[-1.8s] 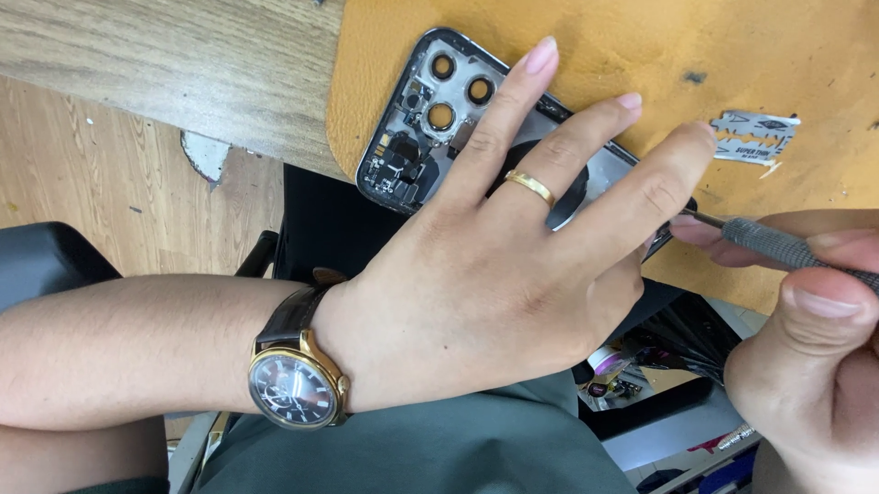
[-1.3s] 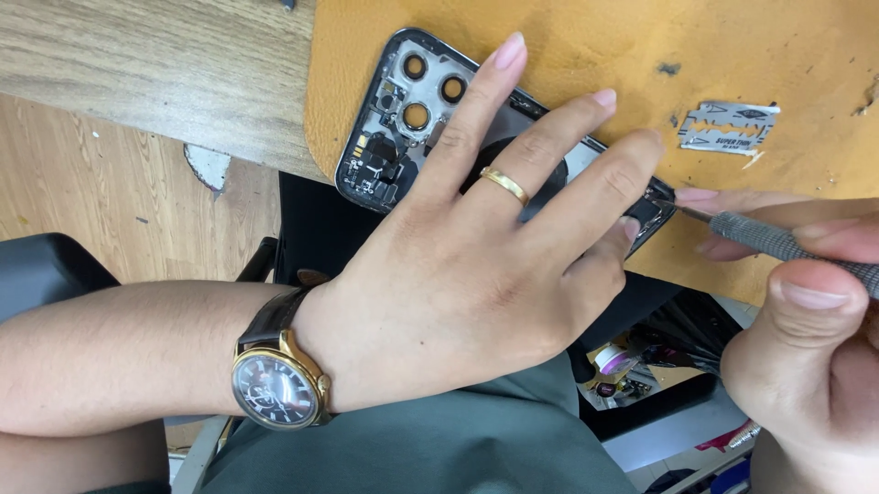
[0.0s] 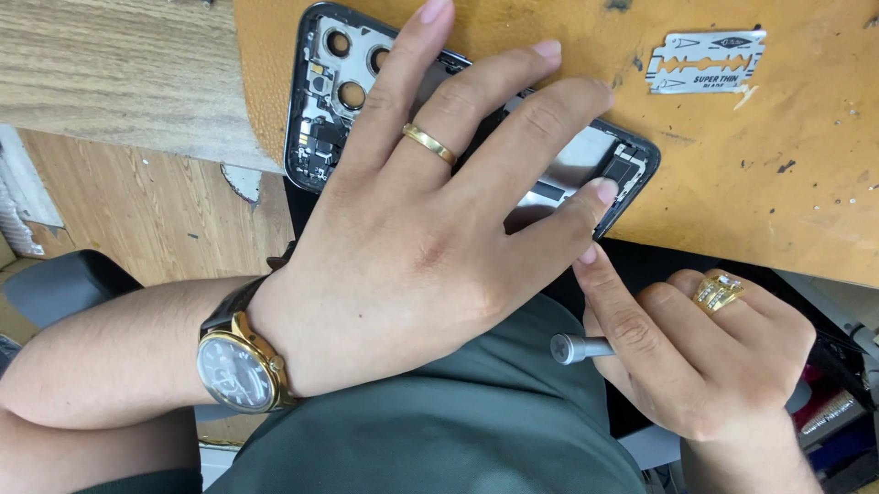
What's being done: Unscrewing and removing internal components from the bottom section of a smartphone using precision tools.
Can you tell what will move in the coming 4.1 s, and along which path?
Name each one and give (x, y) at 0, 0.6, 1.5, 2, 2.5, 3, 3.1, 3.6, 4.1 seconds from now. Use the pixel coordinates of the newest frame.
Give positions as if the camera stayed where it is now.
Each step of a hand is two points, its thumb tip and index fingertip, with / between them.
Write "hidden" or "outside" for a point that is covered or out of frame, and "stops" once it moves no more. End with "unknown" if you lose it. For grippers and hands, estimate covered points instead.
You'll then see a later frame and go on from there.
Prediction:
gray precision screwdriver: (599, 347) (690, 438) outside outside (790, 431) (781, 433) (779, 429) (732, 407) (663, 369)
left hand: (601, 172)/(565, 195) (632, 191)/(612, 205) (638, 236)/(667, 231) (620, 200)/(631, 207) (648, 218)/(687, 214) (655, 237)/(704, 223) (658, 235)/(702, 227) (639, 203)/(654, 217) (622, 188)/(636, 198)
right hand: (613, 285)/(585, 249) (676, 396)/(632, 329) outside outside (768, 412)/(743, 337) (771, 420)/(746, 337) (768, 419)/(743, 335) (703, 383)/(704, 321) (637, 298)/(633, 277)

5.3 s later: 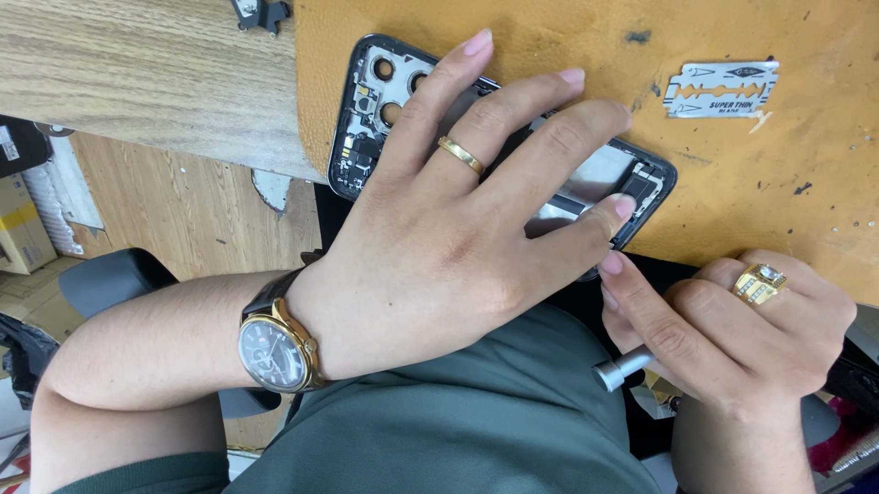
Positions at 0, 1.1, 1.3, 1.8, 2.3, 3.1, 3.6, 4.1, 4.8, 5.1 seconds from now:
gray precision screwdriver: (640, 357) (676, 402) (712, 421) (756, 439) (753, 434) (744, 428) outside outside outside outside
left hand: (604, 190)/(595, 214) (634, 252)/(653, 247) (661, 273)/(687, 257) (670, 280)/(712, 265) (671, 280)/(710, 266) (667, 275)/(707, 264) (653, 265)/(685, 256) (637, 226)/(673, 219) (640, 217)/(668, 216) (638, 212)/(661, 211)
right hand: (628, 281)/(604, 264) (668, 312)/(651, 279) (718, 337)/(687, 295) (772, 339)/(736, 319) (771, 330)/(734, 319) (777, 335)/(727, 311) outside unknown

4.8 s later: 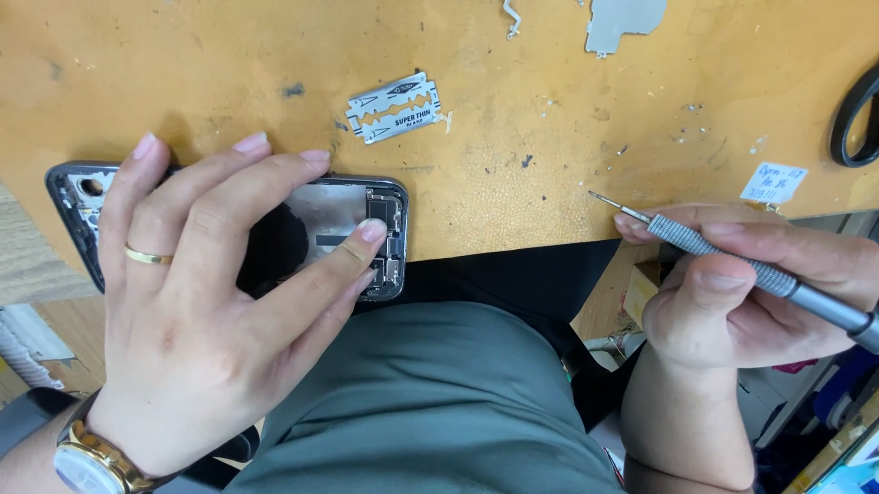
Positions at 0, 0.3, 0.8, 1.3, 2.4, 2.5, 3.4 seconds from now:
gray precision screwdriver: (735, 262) (719, 266) (696, 249) (708, 226) (705, 224) (707, 220) (367, 260)
left hand: (360, 242)/(374, 236) (358, 238)/(369, 233) (347, 219)/(357, 230) (342, 209)/(349, 223) (316, 219)/(325, 240) (310, 217)/(315, 242) (189, 234)/(194, 246)
right hand: (715, 265)/(711, 231) (714, 267)/(710, 234) (714, 255)/(719, 227) (740, 246)/(732, 218) (736, 240)/(691, 207) (740, 244)/(686, 212) (310, 298)/(417, 247)

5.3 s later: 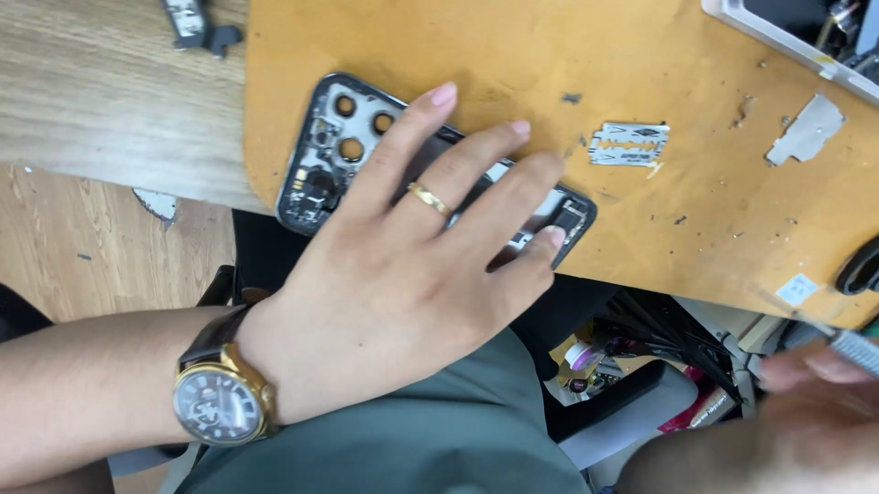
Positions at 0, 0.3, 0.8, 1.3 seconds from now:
gray precision screwdriver: (854, 349) (847, 317) (848, 307) (847, 303)
left hand: (556, 226)/(530, 235) (588, 219)/(571, 236) (591, 209)/(580, 236) (588, 210)/(578, 234)
right hand: outside/(816, 361) outside/(867, 314) outside/(868, 306) outside/(858, 299)

